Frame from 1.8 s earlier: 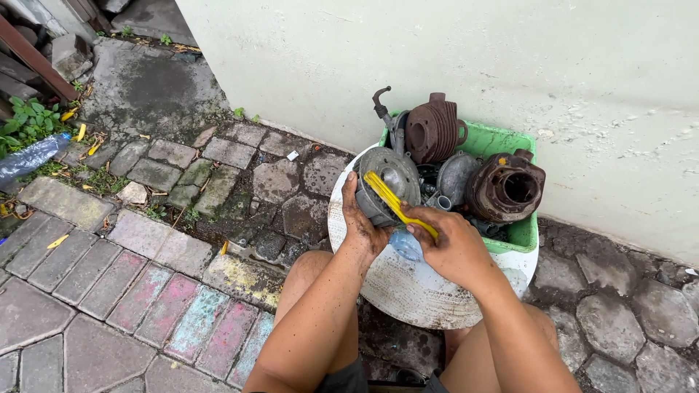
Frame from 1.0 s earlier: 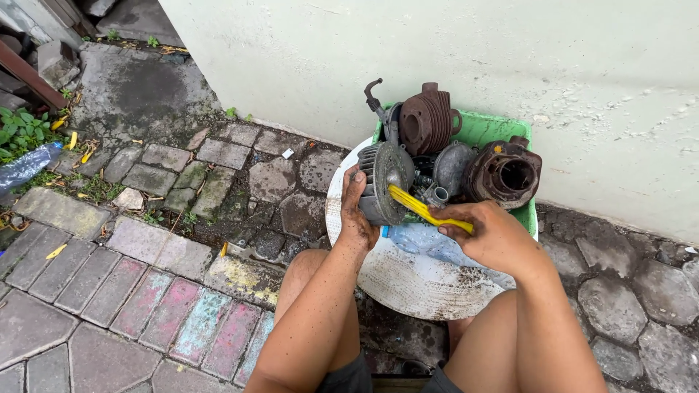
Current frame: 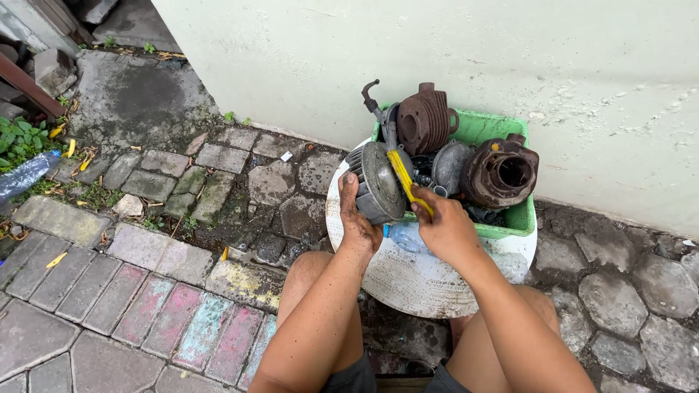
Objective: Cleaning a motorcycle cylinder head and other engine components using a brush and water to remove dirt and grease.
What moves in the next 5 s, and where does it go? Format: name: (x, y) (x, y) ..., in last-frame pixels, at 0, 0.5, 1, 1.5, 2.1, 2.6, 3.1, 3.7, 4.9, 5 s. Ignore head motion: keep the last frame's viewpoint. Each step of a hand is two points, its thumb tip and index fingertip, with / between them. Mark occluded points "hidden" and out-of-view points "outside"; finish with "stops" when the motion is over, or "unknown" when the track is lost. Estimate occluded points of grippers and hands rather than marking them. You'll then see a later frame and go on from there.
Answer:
grey finned cylinder head: (379, 182) (386, 187) (385, 184) (387, 185) (371, 181) (373, 181) (376, 180) (372, 180) (361, 180) (360, 179)
yellow-handled brush: (408, 186) (410, 170) (410, 182) (402, 188) (394, 207) (399, 225) (422, 203) (424, 210) (446, 192) (444, 207)
left hand: (350, 175)/(360, 171) (372, 178)/(368, 169) (353, 175)/(373, 165) (368, 178)/(379, 171) (337, 174)/(359, 169) (335, 171)/(367, 166) (334, 175)/(363, 169) (330, 170)/(359, 162) (321, 175)/(352, 163) (317, 174)/(346, 159)
right hand: (416, 203)/(407, 193) (415, 190)/(410, 181) (420, 200)/(411, 192) (413, 199)/(404, 191) (406, 223)/(398, 214) (409, 229)/(399, 223) (424, 211)/(418, 207) (424, 214)/(424, 214) (441, 202)/(439, 198) (439, 208)/(439, 205)

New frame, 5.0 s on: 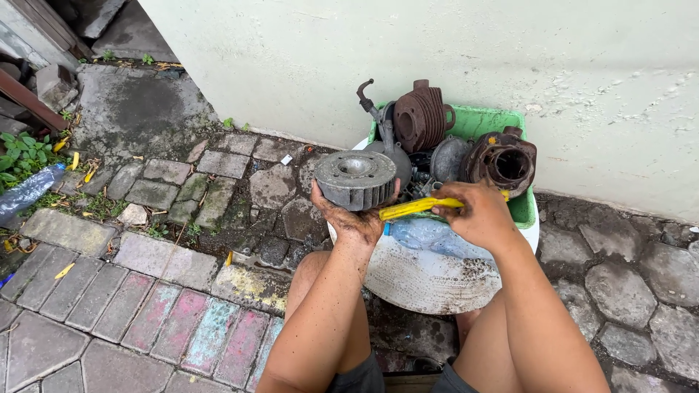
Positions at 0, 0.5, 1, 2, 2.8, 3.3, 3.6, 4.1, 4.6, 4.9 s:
grey finned cylinder head: (355, 179) (358, 180) (364, 178) (375, 184) (425, 183) (389, 168) (373, 160) (363, 159) (379, 175) (391, 176)
yellow-handled brush: (440, 202) (443, 193) (447, 197) (452, 191) (477, 194) (447, 166) (391, 187) (386, 181) (418, 199) (425, 197)
left hand: (312, 176)/(341, 160) (314, 174)/(343, 160) (320, 174)/(348, 159) (340, 172)/(362, 165) (370, 174)/(394, 174) (359, 161)/(372, 154) (346, 150)/(359, 156) (345, 141)/(346, 167) (370, 157)/(373, 178) (382, 161)/(384, 184)
right hand: (436, 204)/(435, 201) (439, 195)/(439, 193) (442, 197)/(444, 197) (430, 224)/(445, 202) (461, 178)/(465, 185) (430, 184)/(441, 186) (403, 200)/(395, 183) (398, 206)/(388, 195) (425, 206)/(416, 195) (434, 204)/(421, 195)

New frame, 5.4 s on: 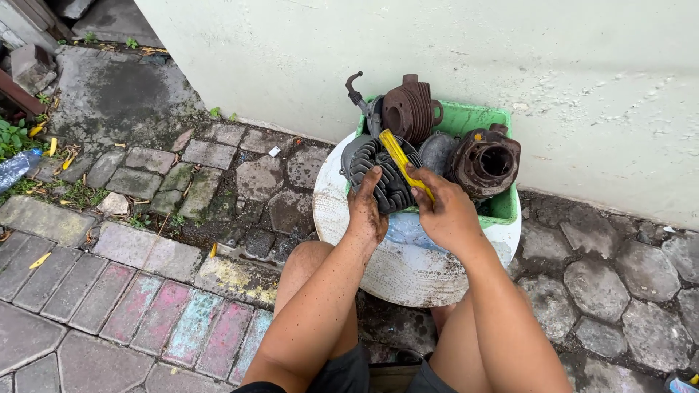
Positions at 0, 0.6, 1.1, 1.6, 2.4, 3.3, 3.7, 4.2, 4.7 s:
yellow-handled brush: (408, 174) (410, 178) (403, 186) (403, 186) (399, 170) (408, 168) (412, 184) (408, 174) (417, 188)
left hand: (372, 156)/(373, 178) (370, 156)/(375, 172) (369, 166)/(363, 178) (370, 159)/(358, 175) (372, 159)/(363, 173) (384, 158)/(371, 173) (377, 159)/(382, 178) (374, 159)/(375, 174) (364, 158)/(367, 172)
right hand: (417, 191)/(407, 180) (417, 189)/(408, 179) (405, 203)/(396, 187) (410, 199)/(398, 181) (407, 188)/(400, 175) (416, 187)/(405, 177) (416, 192)/(406, 183) (415, 189)/(406, 180) (421, 196)/(410, 187)

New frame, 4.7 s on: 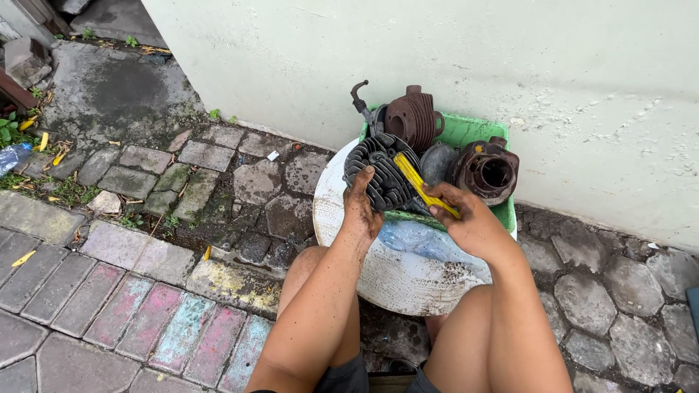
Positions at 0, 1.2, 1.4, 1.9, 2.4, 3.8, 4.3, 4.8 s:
grey finned cylinder head: (383, 172) (371, 168) (380, 171) (383, 173) (392, 180) (402, 189) stops
yellow-handled brush: (425, 193) (432, 197) (441, 172) (437, 184) (438, 180) (445, 178) (437, 177) (443, 192)
left hand: (374, 162)/(377, 176) (362, 162)/(365, 165) (373, 165)/(373, 168) (382, 169)/(373, 172) (406, 187)/(391, 178) (423, 205)/(397, 186) stops
right hand: (429, 201)/(418, 192) (441, 204)/(431, 192) (451, 180)/(442, 165) (440, 180)/(437, 187) (443, 186)/(439, 168) (454, 188)/(447, 179) (447, 185)/(437, 183) (456, 199)/(448, 193)

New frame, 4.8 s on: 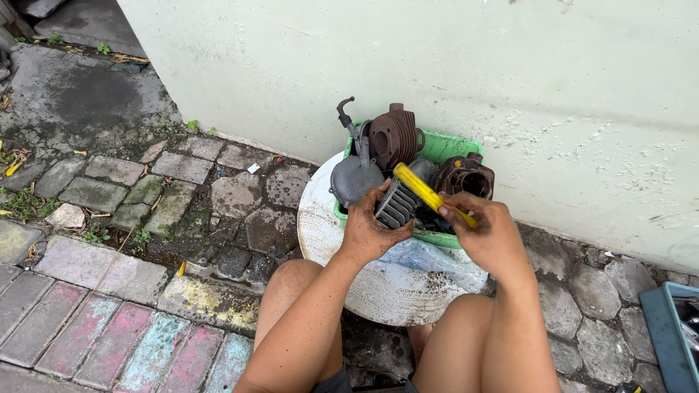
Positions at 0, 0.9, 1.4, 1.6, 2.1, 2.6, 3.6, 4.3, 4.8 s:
grey finned cylinder head: (398, 203) (399, 203) (396, 200) (398, 198) (397, 201) (403, 204) (377, 217) (385, 208) (366, 202)
yellow-handled brush: (436, 203) (422, 200) (429, 210) (434, 219) (436, 202) (442, 196) (412, 238) (402, 236) (394, 245)
left hand: (417, 219)/(391, 199) (418, 219)/(392, 194) (415, 216)/(387, 189) (415, 218)/(384, 186) (416, 215)/(388, 190) (420, 220)/(392, 200) (367, 205)/(373, 193) (383, 193)/(383, 202) (367, 184)/(363, 197)
right hand: (448, 209)/(440, 203) (433, 206)/(424, 204) (436, 215)/(430, 214) (437, 220)/(434, 219) (443, 208)/(440, 207) (444, 197)/(444, 204) (417, 265)/(413, 239) (408, 258)/(402, 248) (391, 261)/(388, 255)

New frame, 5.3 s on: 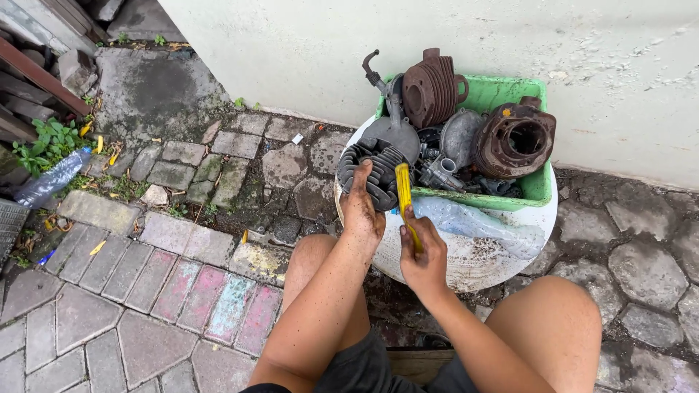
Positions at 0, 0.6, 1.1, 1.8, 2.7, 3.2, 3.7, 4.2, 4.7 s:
grey finned cylinder head: (371, 175) (368, 168) (365, 166) (366, 170) (362, 169) (358, 172) stops
yellow-handled brush: (407, 209) (405, 209) (402, 200) (400, 208) (393, 212) (391, 208) (393, 219) (397, 202) (394, 210)
left hand: (372, 153)/(368, 170) (365, 155)/(368, 175) (362, 157)/(364, 174) (365, 149)/(363, 168) (359, 153)/(362, 172) (357, 154)/(358, 178) (352, 153)/(357, 172) (353, 157)/(355, 175) (351, 167)/(325, 191)
right hand: (404, 228)/(399, 223) (404, 226)/(400, 221) (403, 222)/(399, 215) (393, 227)/(391, 223) (384, 229)/(385, 225) (383, 230)/(384, 225) (389, 231)/(386, 229) (394, 218)/(390, 217) (391, 222)/(387, 222)

